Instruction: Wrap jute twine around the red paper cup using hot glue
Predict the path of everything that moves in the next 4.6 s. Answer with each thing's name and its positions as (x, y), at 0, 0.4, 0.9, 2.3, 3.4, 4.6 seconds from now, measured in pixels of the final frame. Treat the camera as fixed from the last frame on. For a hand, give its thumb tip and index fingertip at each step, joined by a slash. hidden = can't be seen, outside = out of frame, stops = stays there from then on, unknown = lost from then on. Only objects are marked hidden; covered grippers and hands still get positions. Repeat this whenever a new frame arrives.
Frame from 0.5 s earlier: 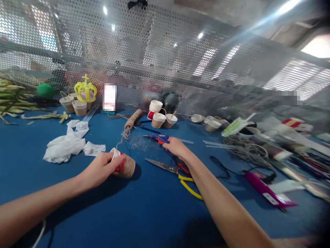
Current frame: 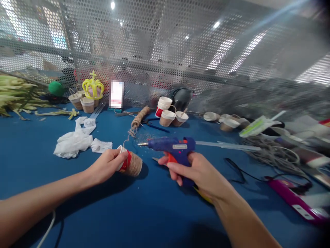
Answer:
blue hot glue gun: (174, 148) (167, 167) (161, 170) (163, 171) (166, 166) (167, 164)
left hand: (129, 151)/(124, 167) (129, 151)/(131, 163) (127, 150)/(131, 160) (128, 153)/(129, 166) (128, 155)/(126, 170) (128, 156)/(123, 171)
right hand: (167, 161)/(165, 162) (158, 174)/(162, 179) (159, 171)/(155, 176) (159, 172)/(154, 175) (164, 174)/(159, 174) (160, 168)/(158, 168)

